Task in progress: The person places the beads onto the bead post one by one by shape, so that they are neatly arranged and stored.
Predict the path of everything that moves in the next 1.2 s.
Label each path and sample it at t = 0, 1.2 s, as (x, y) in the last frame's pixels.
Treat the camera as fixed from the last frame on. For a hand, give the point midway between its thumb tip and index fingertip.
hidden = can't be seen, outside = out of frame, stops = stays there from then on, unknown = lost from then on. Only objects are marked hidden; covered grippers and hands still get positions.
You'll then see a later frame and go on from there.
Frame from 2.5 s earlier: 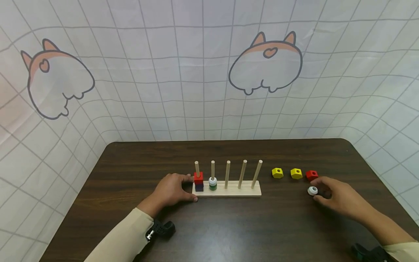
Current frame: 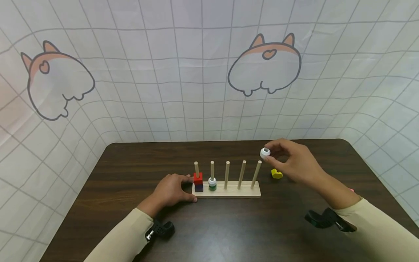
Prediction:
white round bead: (265, 153) (234, 155)
right hand: (263, 155) (233, 157)

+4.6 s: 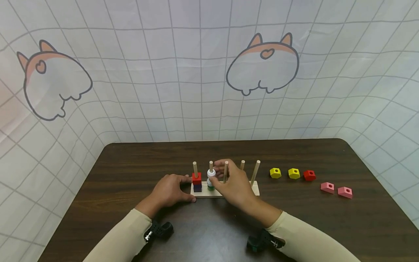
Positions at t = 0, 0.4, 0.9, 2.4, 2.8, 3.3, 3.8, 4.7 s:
yellow angular bead: (276, 173) (276, 173) (276, 173) (276, 173) (276, 173) (276, 173) (275, 172) (268, 155)
right hand: (212, 170) (212, 174) (213, 172) (272, 165) (278, 167) (275, 170) (273, 170) (268, 154)

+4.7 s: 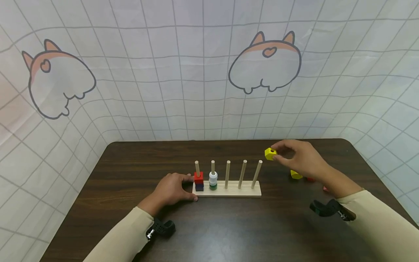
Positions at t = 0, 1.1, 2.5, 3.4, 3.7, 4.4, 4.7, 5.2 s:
yellow angular bead: (270, 154) (244, 150) (227, 161) (227, 166) (227, 167) (226, 177) (226, 180) (226, 183)
right hand: (270, 153) (245, 151) (229, 160) (228, 162) (231, 159) (228, 173) (229, 176) (229, 178)

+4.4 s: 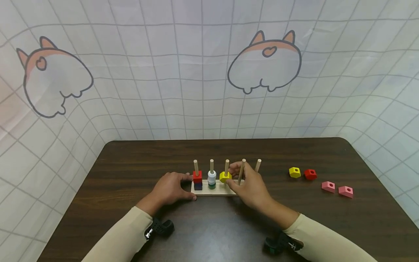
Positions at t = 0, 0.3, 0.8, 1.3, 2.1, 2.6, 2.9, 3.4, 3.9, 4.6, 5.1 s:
yellow angular bead: (295, 172) (295, 172) (295, 172) (295, 172) (295, 172) (295, 172) (295, 172) (295, 172) (294, 173) (286, 166) (276, 160)
right hand: (227, 173) (228, 176) (228, 178) (229, 172) (248, 152) (272, 151) (281, 158) (288, 166) (290, 171) (284, 164) (276, 158)

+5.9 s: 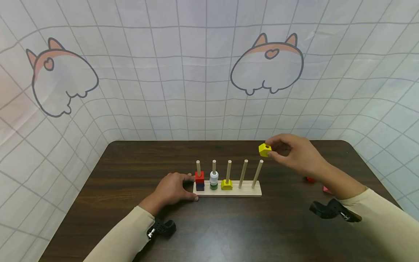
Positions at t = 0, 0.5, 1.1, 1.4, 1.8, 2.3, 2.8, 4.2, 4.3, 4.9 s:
yellow angular bead: (264, 150) (253, 149) (240, 152) (235, 154) (230, 158) (228, 162) (228, 165) (227, 179) stops
right hand: (264, 149) (253, 149) (241, 151) (236, 154) (231, 157) (230, 162) (230, 164) (229, 173) (230, 173) (235, 165)

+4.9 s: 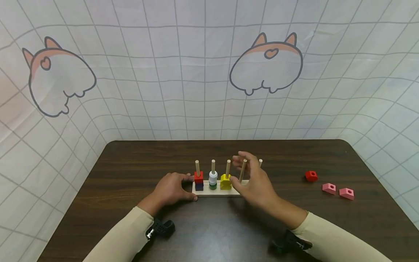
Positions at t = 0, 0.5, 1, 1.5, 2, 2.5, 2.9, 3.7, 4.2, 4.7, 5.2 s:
red angular bead: (311, 176) (311, 176) (311, 176) (311, 176) (311, 176) (310, 176) (299, 169) (278, 158) (267, 151) (254, 152) (240, 155)
right hand: (234, 165) (243, 154) (268, 150) (295, 156) (299, 172) (301, 175) (289, 168) (272, 158) (261, 152) (249, 153) (235, 155)

